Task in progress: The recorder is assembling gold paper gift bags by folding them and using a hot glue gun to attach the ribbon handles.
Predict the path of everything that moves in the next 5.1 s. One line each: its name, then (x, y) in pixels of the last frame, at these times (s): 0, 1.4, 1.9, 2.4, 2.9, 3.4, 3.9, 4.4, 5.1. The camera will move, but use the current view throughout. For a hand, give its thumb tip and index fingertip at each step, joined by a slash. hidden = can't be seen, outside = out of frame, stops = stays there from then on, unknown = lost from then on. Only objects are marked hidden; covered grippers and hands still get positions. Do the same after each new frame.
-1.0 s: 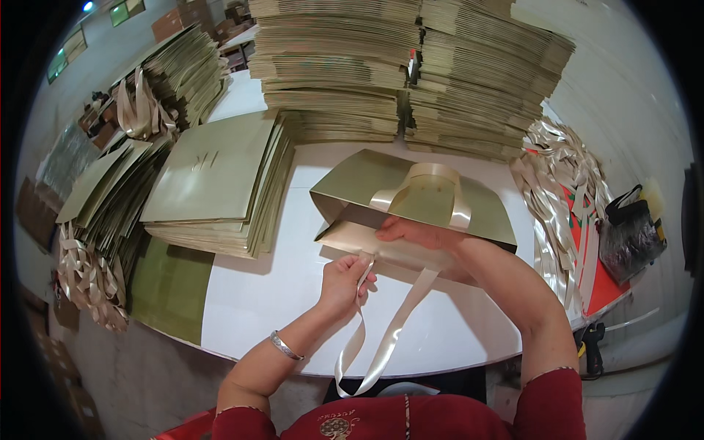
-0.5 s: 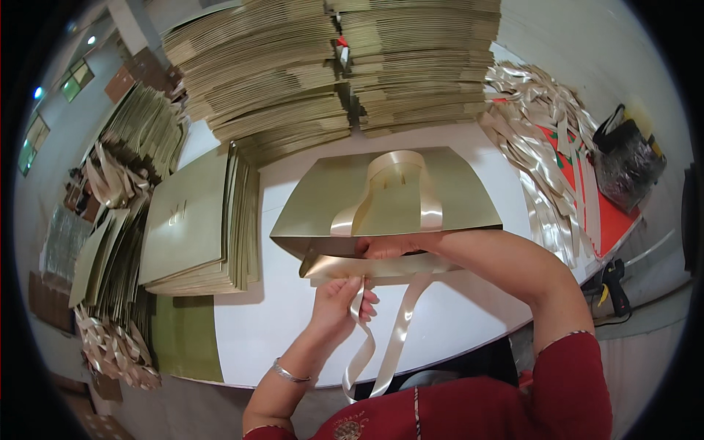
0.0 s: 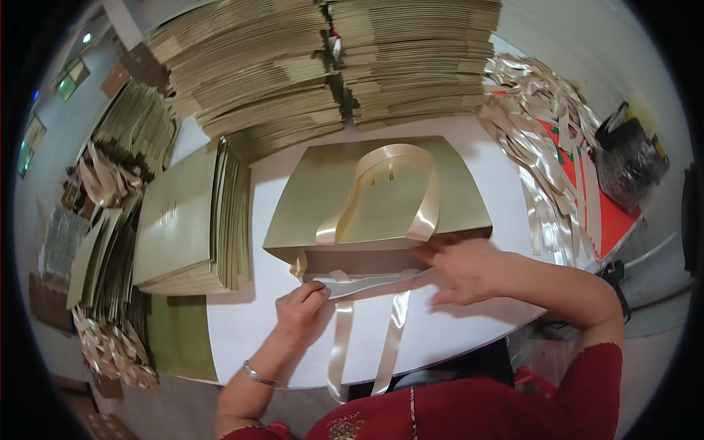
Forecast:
open gold paper gift bag: (376, 209) (386, 187) (389, 195) (393, 195) (401, 199) (404, 198) (397, 205) stops
champagne satin ribbon handle: (363, 390) (421, 371) (425, 371) (421, 368) (425, 372) (428, 373) (432, 381) stops
black and yellow hot glue gun: (614, 278) (614, 278) (614, 278) (614, 278) (614, 278) (614, 278) (605, 293) (569, 304) (505, 291)
left hand: (325, 297)/(324, 295) (359, 272)/(363, 263) (358, 265)/(358, 258) (357, 265)/(363, 256) (362, 264)/(368, 258) (384, 294)/(388, 274) (427, 295)/(439, 271) (430, 292)/(433, 271) (434, 295)/(434, 277)
right hand: (435, 285)/(437, 266) (436, 238)/(436, 235) (452, 266)/(448, 256) (437, 276)/(438, 274) (437, 278)/(443, 278) (485, 261)/(480, 243) (602, 292)/(592, 290) (553, 341)/(545, 305) (484, 330)/(485, 308)

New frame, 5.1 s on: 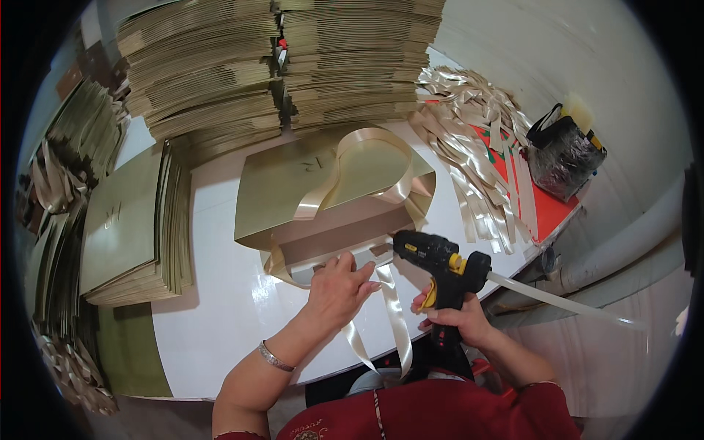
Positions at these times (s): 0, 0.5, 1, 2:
black and yellow hot glue gun: (445, 273) (444, 277) (404, 284) (415, 249)
left hand: (375, 287)/(373, 269) (304, 293)/(307, 285) (312, 291)/(313, 291) (319, 298)/(321, 300)
right hand: (431, 314)/(428, 293) (433, 322)/(423, 296) (406, 330)/(394, 310) (407, 296)/(404, 278)

